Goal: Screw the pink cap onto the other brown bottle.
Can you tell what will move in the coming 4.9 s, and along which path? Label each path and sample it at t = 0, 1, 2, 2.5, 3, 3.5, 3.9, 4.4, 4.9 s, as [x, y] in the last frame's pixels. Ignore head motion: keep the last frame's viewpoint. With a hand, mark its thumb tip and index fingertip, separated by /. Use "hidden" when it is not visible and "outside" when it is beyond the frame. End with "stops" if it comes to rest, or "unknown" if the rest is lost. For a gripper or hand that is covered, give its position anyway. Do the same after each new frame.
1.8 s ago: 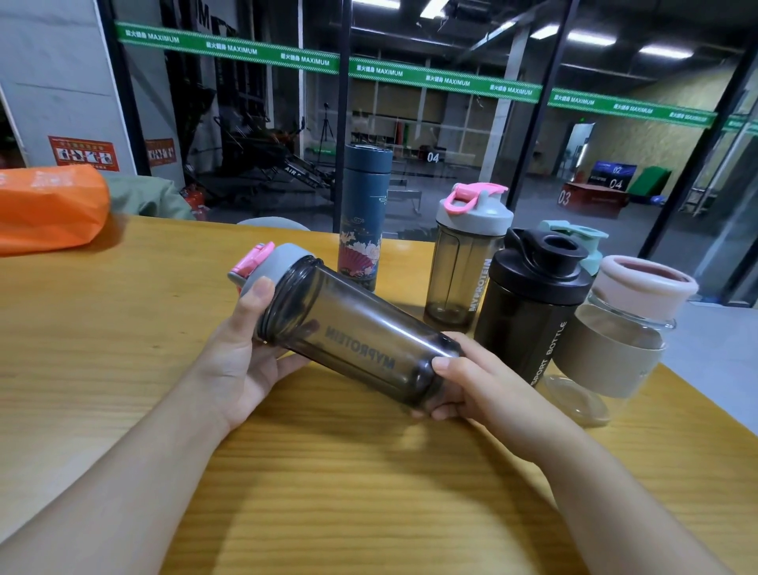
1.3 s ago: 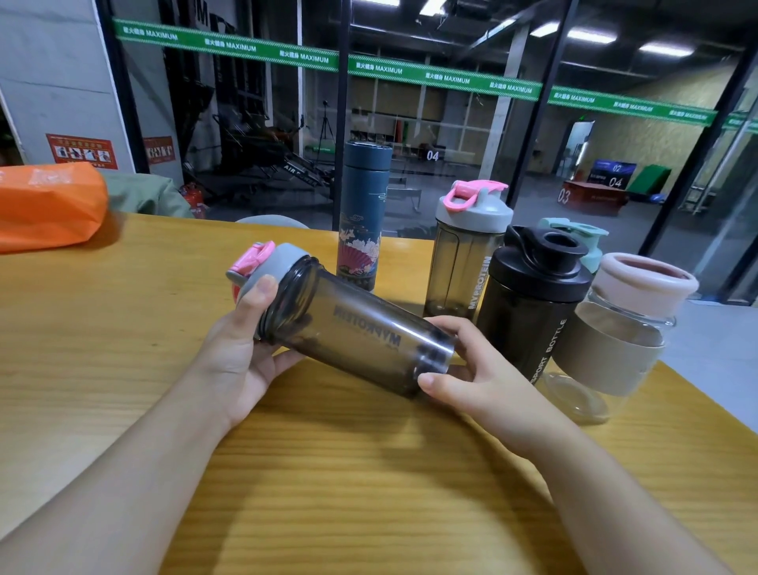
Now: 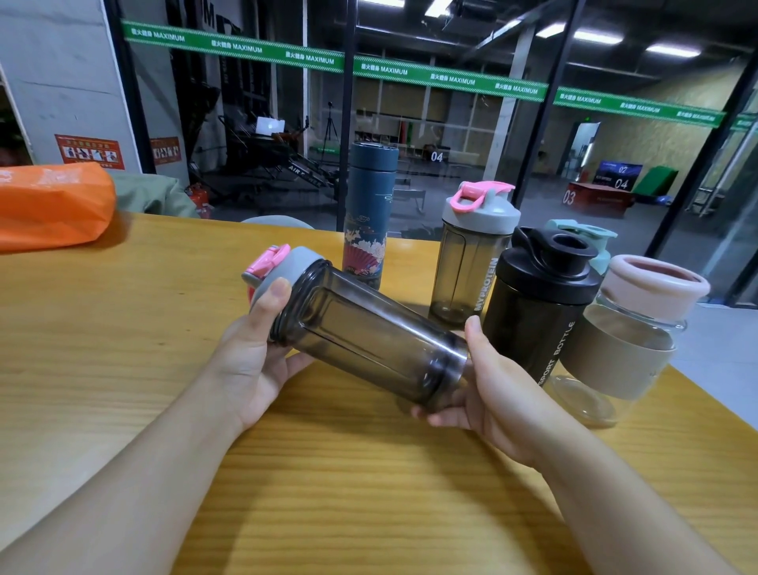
brown shaker bottle with grey and pink cap: [359, 330] [351, 330] [363, 326] [360, 330] [344, 320] [351, 325] [358, 325] [367, 339] [378, 336]
left hand: [298, 289]/[315, 281] [290, 285]/[315, 282] [301, 290]/[319, 279] [304, 292]/[324, 280] [283, 280]/[300, 278] [287, 281]/[306, 275] [289, 283]/[312, 274] [304, 319]/[284, 269] [313, 281]/[299, 276]
right hand: [459, 319]/[415, 352] [443, 328]/[401, 388] [428, 338]/[426, 336] [436, 328]/[410, 359] [408, 388]/[424, 313] [440, 335]/[415, 370] [441, 324]/[405, 361] [445, 329]/[421, 353] [437, 356]/[453, 298]

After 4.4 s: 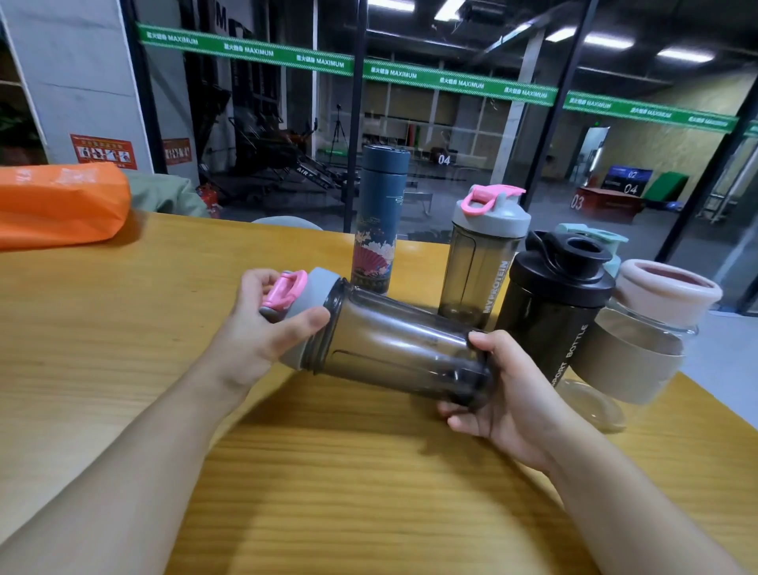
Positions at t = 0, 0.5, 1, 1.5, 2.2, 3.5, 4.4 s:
brown shaker bottle with grey and pink cap: [379, 338] [390, 335] [381, 332] [387, 330] [387, 329] [387, 335] [393, 330]
left hand: [320, 317]/[298, 269] [328, 281]/[313, 276] [317, 277]/[307, 261] [318, 282]/[307, 269] [338, 288]/[322, 262] [315, 303]/[319, 258] [319, 304]/[319, 254]
right hand: [455, 330]/[431, 353] [450, 356]/[465, 300] [450, 358]/[441, 306] [436, 365]/[460, 302] [448, 344]/[450, 311] [453, 339]/[450, 313] [468, 352]/[463, 310]

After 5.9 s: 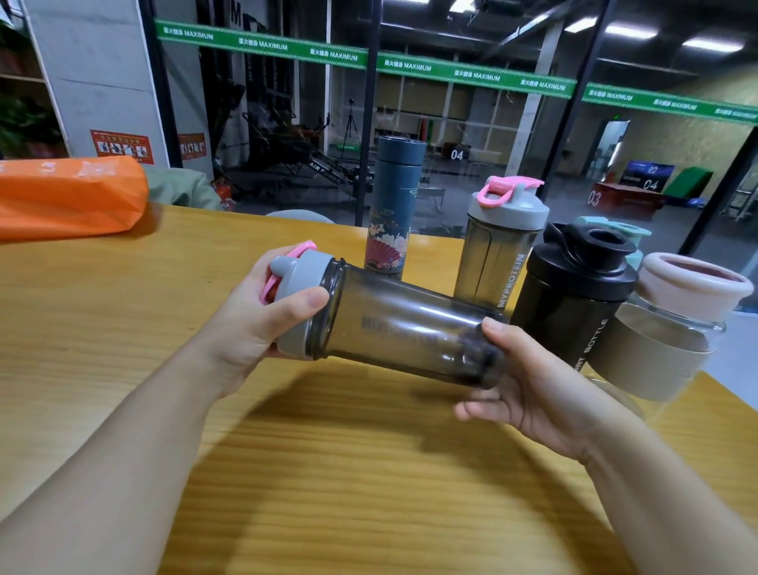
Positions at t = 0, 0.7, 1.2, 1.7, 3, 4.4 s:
left hand: [326, 308]/[322, 248] [320, 305]/[321, 256] [316, 313]/[324, 264] [317, 310]/[324, 265] [320, 282]/[326, 282] [319, 280]/[337, 291]
right hand: [480, 327]/[435, 339] [450, 341]/[432, 326] [490, 309]/[431, 366] [471, 310]/[448, 318] [438, 372]/[463, 283] [445, 371]/[478, 280]

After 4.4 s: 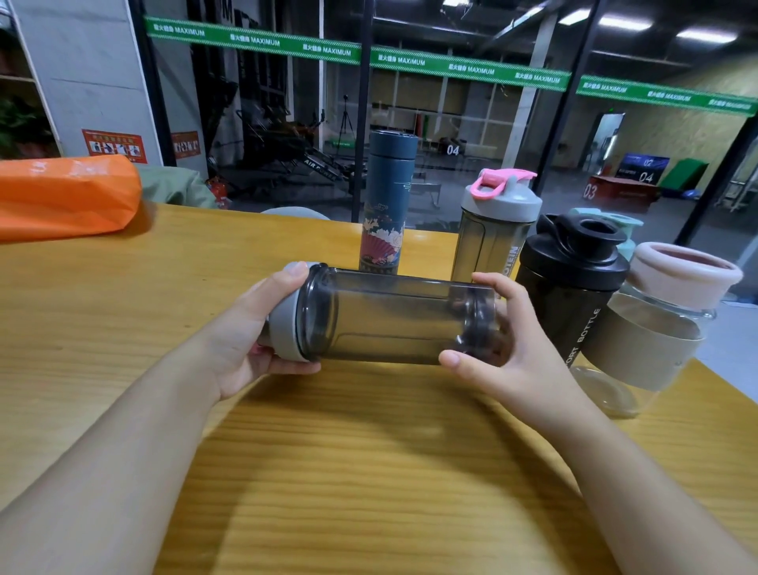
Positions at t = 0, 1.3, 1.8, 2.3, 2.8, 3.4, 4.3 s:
brown shaker bottle with grey and pink cap: [384, 317] [391, 316] [395, 318] [390, 321] [386, 319] [390, 323] [385, 288]
left hand: [313, 274]/[331, 285] [323, 278]/[325, 258] [328, 281]/[327, 254] [334, 279]/[331, 258] [331, 284]/[328, 242] [339, 276]/[335, 270] [340, 270]/[339, 245]
right hand: [439, 362]/[471, 272] [458, 308]/[457, 301] [447, 315]/[456, 294] [467, 295]/[449, 317] [469, 294]/[450, 310] [477, 301]/[454, 317] [479, 314]/[432, 334]

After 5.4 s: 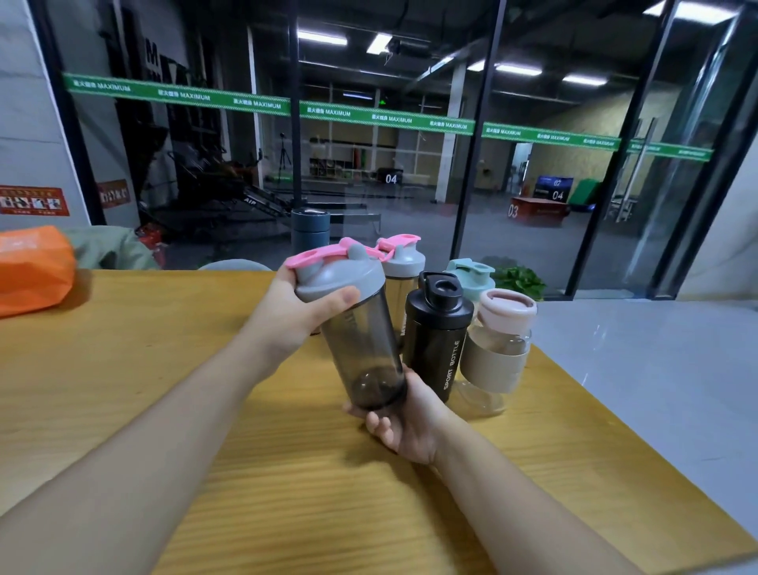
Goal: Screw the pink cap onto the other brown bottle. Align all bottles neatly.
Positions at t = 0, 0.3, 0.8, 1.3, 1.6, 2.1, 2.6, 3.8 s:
brown shaker bottle with grey and pink cap: [358, 330] [366, 324] [382, 326] [380, 335] stops
black sport bottle: [435, 337] [435, 337] [435, 337] [435, 337] [435, 337] [435, 337] [437, 341] [421, 404]
clear bottle with pale pink lid and sleeve: [494, 353] [494, 353] [494, 353] [497, 350] [505, 364] [447, 412] [335, 410] [270, 306]
left hand: [366, 292]/[333, 255] [372, 281]/[340, 246] [400, 291]/[362, 255] [398, 304]/[364, 265] [375, 333]/[332, 293] [473, 424]/[428, 346] [364, 390]/[320, 321] [458, 388]/[445, 316]
right hand: [392, 361]/[352, 390] [417, 360]/[400, 383] [487, 360]/[519, 361] [461, 361]/[511, 338] [473, 379]/[518, 350] [416, 451]/[452, 385] [413, 369]/[462, 332] [457, 322]/[490, 308]

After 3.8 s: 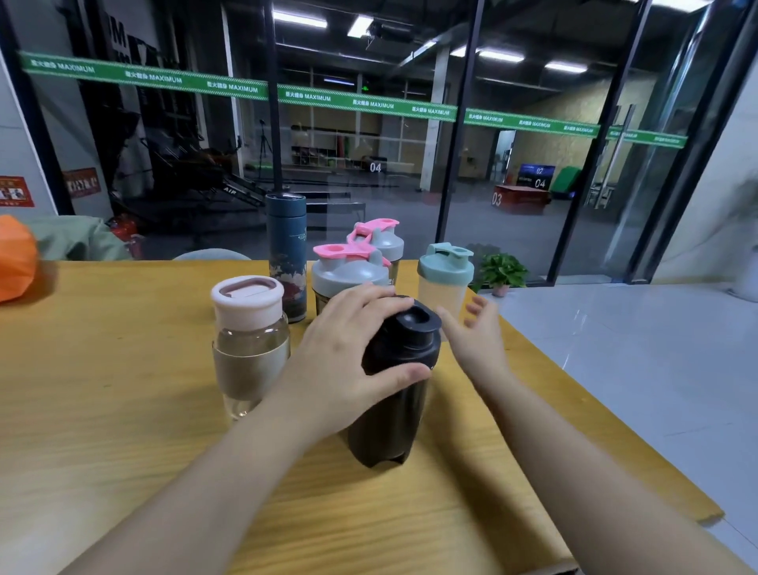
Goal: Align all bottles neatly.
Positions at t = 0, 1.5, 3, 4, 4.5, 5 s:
brown shaker bottle with grey and pink cap: [346, 285] [346, 285] [398, 288] [440, 301] stops
brown shaker bottle with grey and pink cap: [380, 249] [380, 249] [380, 249] [380, 249] [366, 255] [388, 259]
black sport bottle: [393, 385] [276, 417] stops
frosted shaker with teal lid: [443, 288] [382, 390] [372, 389] stops
left hand: [430, 367]/[418, 296] [304, 409]/[298, 309] [388, 311]/[332, 245] [387, 314]/[335, 262] [388, 314]/[338, 258] [388, 312]/[338, 247]
right hand: [435, 305]/[468, 290] [408, 335]/[403, 316] [396, 284]/[397, 229] [427, 226]/[428, 200] [383, 237]/[364, 219] [385, 223]/[383, 221]

